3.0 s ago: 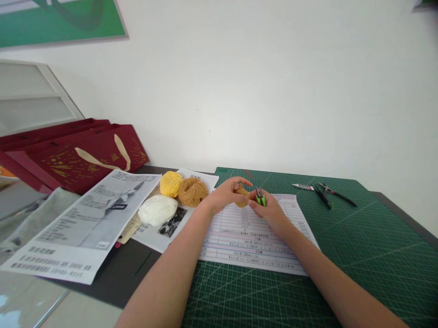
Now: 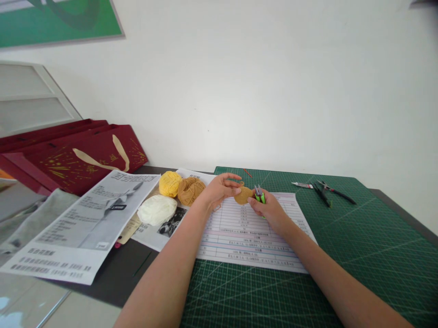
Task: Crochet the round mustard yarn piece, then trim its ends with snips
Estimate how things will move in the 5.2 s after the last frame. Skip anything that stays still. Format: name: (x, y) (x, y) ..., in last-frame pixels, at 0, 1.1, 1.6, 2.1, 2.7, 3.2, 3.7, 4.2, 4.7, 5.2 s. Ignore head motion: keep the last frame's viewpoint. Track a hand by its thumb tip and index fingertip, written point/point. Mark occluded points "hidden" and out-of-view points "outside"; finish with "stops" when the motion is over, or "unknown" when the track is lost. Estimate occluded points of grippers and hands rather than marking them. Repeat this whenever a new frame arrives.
left hand: (239, 181)/(242, 178) (244, 184)/(248, 181) (246, 186)/(249, 181) stops

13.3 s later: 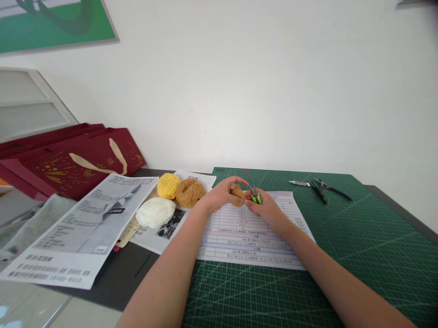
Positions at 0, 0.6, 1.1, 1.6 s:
left hand: (246, 191)/(250, 187) (246, 190)/(249, 186) (244, 188)/(247, 185) (234, 180)/(237, 179)

